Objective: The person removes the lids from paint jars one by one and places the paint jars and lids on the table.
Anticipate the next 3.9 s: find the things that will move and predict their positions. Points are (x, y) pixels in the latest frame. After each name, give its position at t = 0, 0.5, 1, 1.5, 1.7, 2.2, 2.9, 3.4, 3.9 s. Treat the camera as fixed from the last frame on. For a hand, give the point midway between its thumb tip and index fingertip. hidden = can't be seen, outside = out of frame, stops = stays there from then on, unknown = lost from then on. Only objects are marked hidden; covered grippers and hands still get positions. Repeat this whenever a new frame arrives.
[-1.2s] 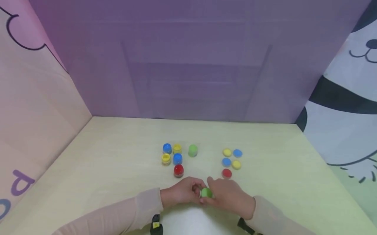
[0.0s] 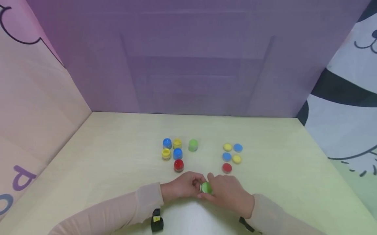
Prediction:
green paint jar: (203, 189) (205, 190) (204, 188) (193, 185) (186, 182) (170, 175) (166, 168) stops
green jar lid: (206, 187) (208, 187) (217, 182) (234, 176) (237, 174) (239, 170) (239, 168) (238, 168) hidden
left hand: (206, 191) (207, 193) (206, 190) (195, 187) (188, 185) (173, 176) (168, 169) stops
right hand: (205, 191) (208, 191) (217, 185) (232, 178) (237, 176) (239, 173) (238, 173) (238, 172) (222, 161)

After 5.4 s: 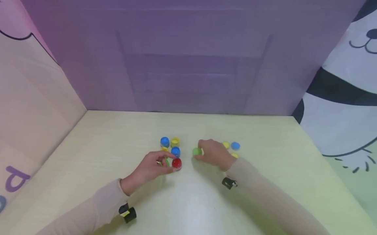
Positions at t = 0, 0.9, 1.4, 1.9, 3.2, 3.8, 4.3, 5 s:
green paint jar: (197, 155) (205, 180) (206, 182) (205, 181) (205, 184) (206, 185) (205, 182) (204, 181)
green jar lid: (197, 151) (206, 176) stops
left hand: (178, 164) (201, 178) (206, 183) stops
right hand: (197, 155) (208, 179) (209, 182) (208, 183) (204, 179) (208, 182) (208, 180) (206, 183)

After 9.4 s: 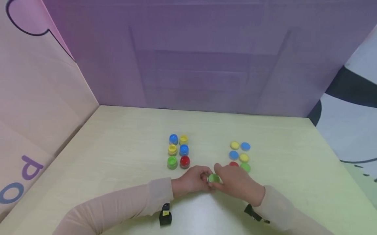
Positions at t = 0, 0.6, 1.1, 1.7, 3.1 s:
green paint jar: (212, 181) (212, 181) (212, 181) (213, 182) (189, 178)
green jar lid: (214, 178) (214, 178) (214, 178) (214, 178) (236, 178)
left hand: (215, 185) (215, 185) (215, 185) (215, 186) (191, 179)
right hand: (215, 181) (213, 179) (215, 181) (216, 180) (235, 179)

